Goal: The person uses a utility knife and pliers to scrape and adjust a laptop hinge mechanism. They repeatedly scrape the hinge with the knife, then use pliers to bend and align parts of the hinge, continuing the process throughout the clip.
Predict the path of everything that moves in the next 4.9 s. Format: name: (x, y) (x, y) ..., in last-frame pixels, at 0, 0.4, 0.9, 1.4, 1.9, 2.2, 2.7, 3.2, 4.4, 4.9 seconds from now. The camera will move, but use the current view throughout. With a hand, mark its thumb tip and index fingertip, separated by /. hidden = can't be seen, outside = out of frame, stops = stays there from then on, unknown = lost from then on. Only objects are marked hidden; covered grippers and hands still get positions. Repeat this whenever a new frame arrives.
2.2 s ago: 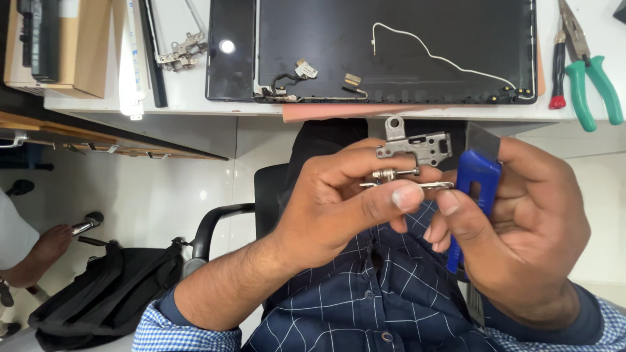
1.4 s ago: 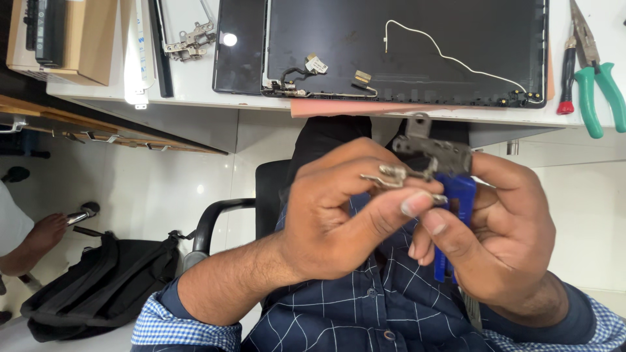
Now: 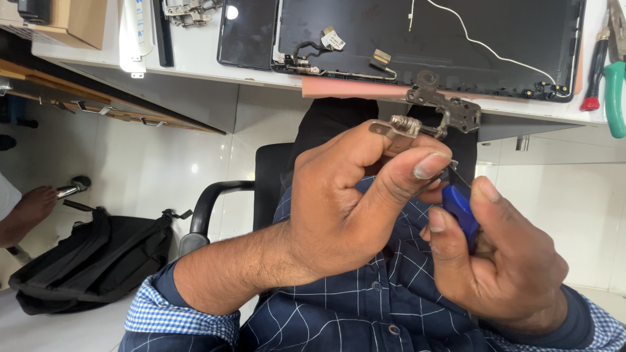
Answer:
metal laptop hinge with long thin arm: (437, 127) (434, 129) (434, 125) (477, 130) (462, 136) (459, 136) (461, 140) (453, 145) (428, 97) (432, 100)
blue utility knife: (461, 210) (456, 212) (453, 211) (496, 240) (481, 231) (480, 231) (474, 223) (472, 230) (514, 208) (531, 242)
left hand: (425, 164)/(434, 166) (423, 166)/(431, 165) (427, 159)/(432, 158) (469, 188)/(477, 170) (455, 182)/(464, 167) (452, 182)/(456, 170) (468, 183)/(460, 166) (462, 186)/(446, 174) (432, 141)/(443, 132) (430, 140)/(440, 124)
right hand: (443, 216)/(484, 184) (438, 214)/(478, 182) (439, 209)/(474, 176) (470, 240)/(524, 198) (459, 233)/(509, 190) (460, 231)/(507, 186) (463, 226)/(495, 187) (456, 231)/(489, 190) (509, 233)/(553, 149) (556, 243)/(567, 140)

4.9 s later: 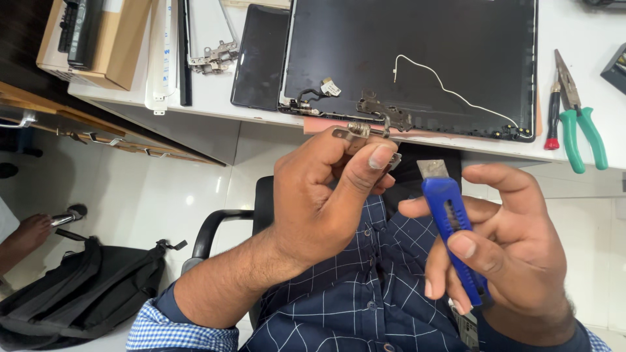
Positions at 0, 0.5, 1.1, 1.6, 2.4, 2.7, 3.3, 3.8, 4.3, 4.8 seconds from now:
metal laptop hinge with long thin arm: (381, 127) (383, 126) (392, 132) (390, 136) (396, 140) (387, 127) (358, 83) (368, 76) (365, 96) (364, 106)
blue utility knife: (454, 230) (456, 209) (423, 212) (415, 213) (424, 217) (416, 208) (397, 134) (394, 116) (375, 95) (372, 89)
left hand: (380, 151)/(389, 144) (382, 150)/(387, 151) (391, 161)/(391, 147) (397, 164)/(389, 163) (400, 175)/(382, 172) (386, 152)/(381, 151) (360, 98)/(364, 99) (372, 92)/(370, 101) (362, 109)/(363, 113) (366, 117)/(365, 117)
right hand: (468, 228)/(473, 160) (442, 227)/(488, 172) (417, 228)/(441, 185) (412, 223)/(430, 185) (416, 230)/(427, 188) (410, 221)/(423, 178) (392, 145)/(404, 108) (404, 144)/(414, 109) (389, 169)/(397, 133) (389, 174)/(401, 143)

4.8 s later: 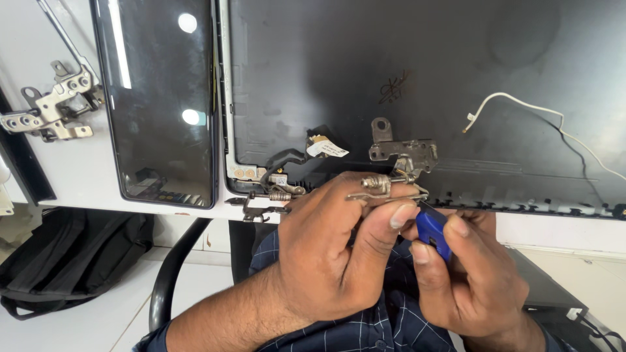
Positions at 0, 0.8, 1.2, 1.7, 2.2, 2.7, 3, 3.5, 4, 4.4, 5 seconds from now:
metal laptop hinge with long thin arm: (403, 173) (388, 175) (355, 165) (369, 140) (369, 138) (383, 157) (386, 185) outside outside outside outside
blue utility knife: (434, 233) (453, 237) outside outside outside stops
left hand: (404, 206)/(402, 194) (385, 209)/(387, 197) (359, 195)/(361, 176) (367, 167)/(376, 151) (362, 171)/(375, 150) (377, 198)/(395, 172) (373, 242)/(396, 200) outside outside outside outside
right hand: (422, 241)/(452, 219) (437, 252)/(454, 211) outside outside outside outside outside (395, 318)/(395, 317) (397, 326)/(397, 322) (409, 339)/(406, 325) (413, 336)/(415, 327)

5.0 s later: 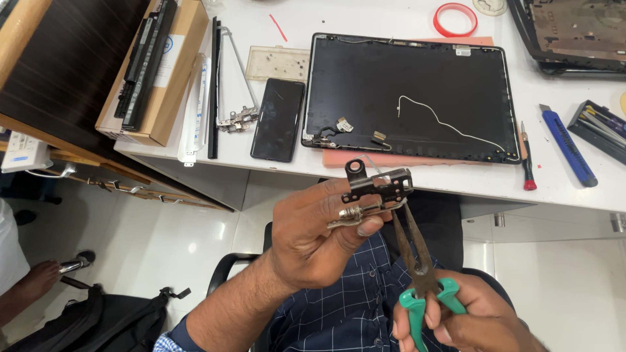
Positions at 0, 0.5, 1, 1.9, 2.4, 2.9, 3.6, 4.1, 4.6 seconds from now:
metal laptop hinge with long thin arm: (379, 198) (379, 195) (373, 190) (381, 190) (381, 192) (381, 199) (385, 199) (392, 201) (391, 201)
left hand: (375, 222)/(380, 200) (374, 216)/(378, 193) (370, 211)/(374, 188) (375, 214)/(375, 191) (375, 215)/(378, 193) (378, 221)/(376, 202) (381, 224)/(381, 203) stops
right hand: (440, 330)/(437, 314) (446, 334)/(437, 317) (438, 335)/(435, 321) (447, 336)/(438, 320) (442, 332)/(435, 320) (446, 340)/(434, 322) (446, 348)/(442, 327) (440, 346)/(431, 332) (435, 347)/(414, 324)

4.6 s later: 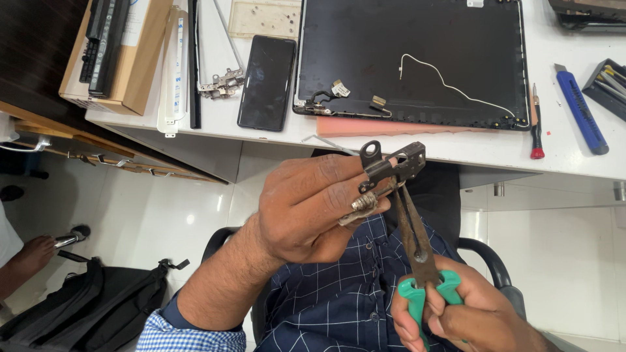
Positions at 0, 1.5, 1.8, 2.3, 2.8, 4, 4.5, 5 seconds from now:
metal laptop hinge with long thin arm: (391, 176) (392, 157) (411, 145) (387, 74) (369, 97) (365, 81) (359, 69) (323, 67)
green-handled needle-nose pliers: (424, 267) (419, 254) (427, 245) (394, 162) (375, 159) (372, 146) (365, 144) (361, 121)
left hand: (380, 203)/(383, 181) (387, 192)/(381, 152) (392, 201)/(364, 134) (433, 200)/(400, 137) (419, 188)/(379, 162) (416, 173)/(393, 155) (406, 173)/(393, 160) (391, 143)/(375, 154)
right hand: (431, 319)/(410, 297) (430, 307)/(405, 280) (429, 293)/(403, 258) (383, 201)/(372, 170) (360, 190)/(364, 179) (350, 186)/(369, 174) (355, 204)/(357, 185) (391, 176)/(398, 161)

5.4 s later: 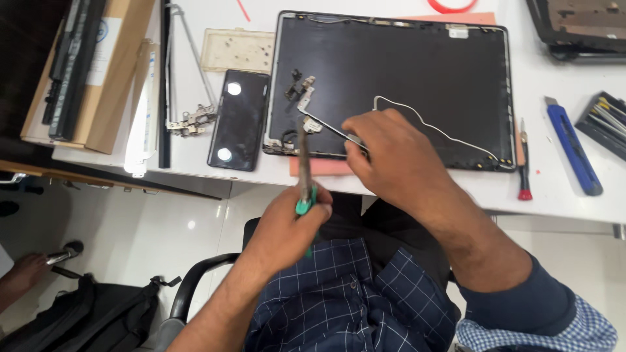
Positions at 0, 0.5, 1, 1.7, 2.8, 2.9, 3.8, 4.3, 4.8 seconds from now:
metal laptop hinge with long thin arm: (304, 101) (329, 76) (405, 108) (419, 138) (410, 145) (410, 144) (404, 133) (415, 141) (424, 151)
green-handled needle-nose pliers: (305, 186) (324, 207) (387, 222) (382, 229) (372, 226) (372, 225) (381, 216) (386, 229) (383, 228)
left hand: (327, 207)/(326, 203) (338, 231)/(350, 213) (382, 263)/(419, 264) (371, 266)/(393, 278) (367, 257)/(370, 276) (366, 254)/(369, 272) (368, 241)/(372, 244) (377, 259)/(388, 269) (377, 255)/(376, 271)
right hand: (351, 147)/(350, 128) (358, 109)/(344, 90) (447, 142)/(435, 116) (476, 168)/(454, 149) (466, 173)/(441, 158) (461, 171)/(441, 155) (462, 160)/(440, 140) (477, 166)/(452, 150) (493, 182)/(460, 161)

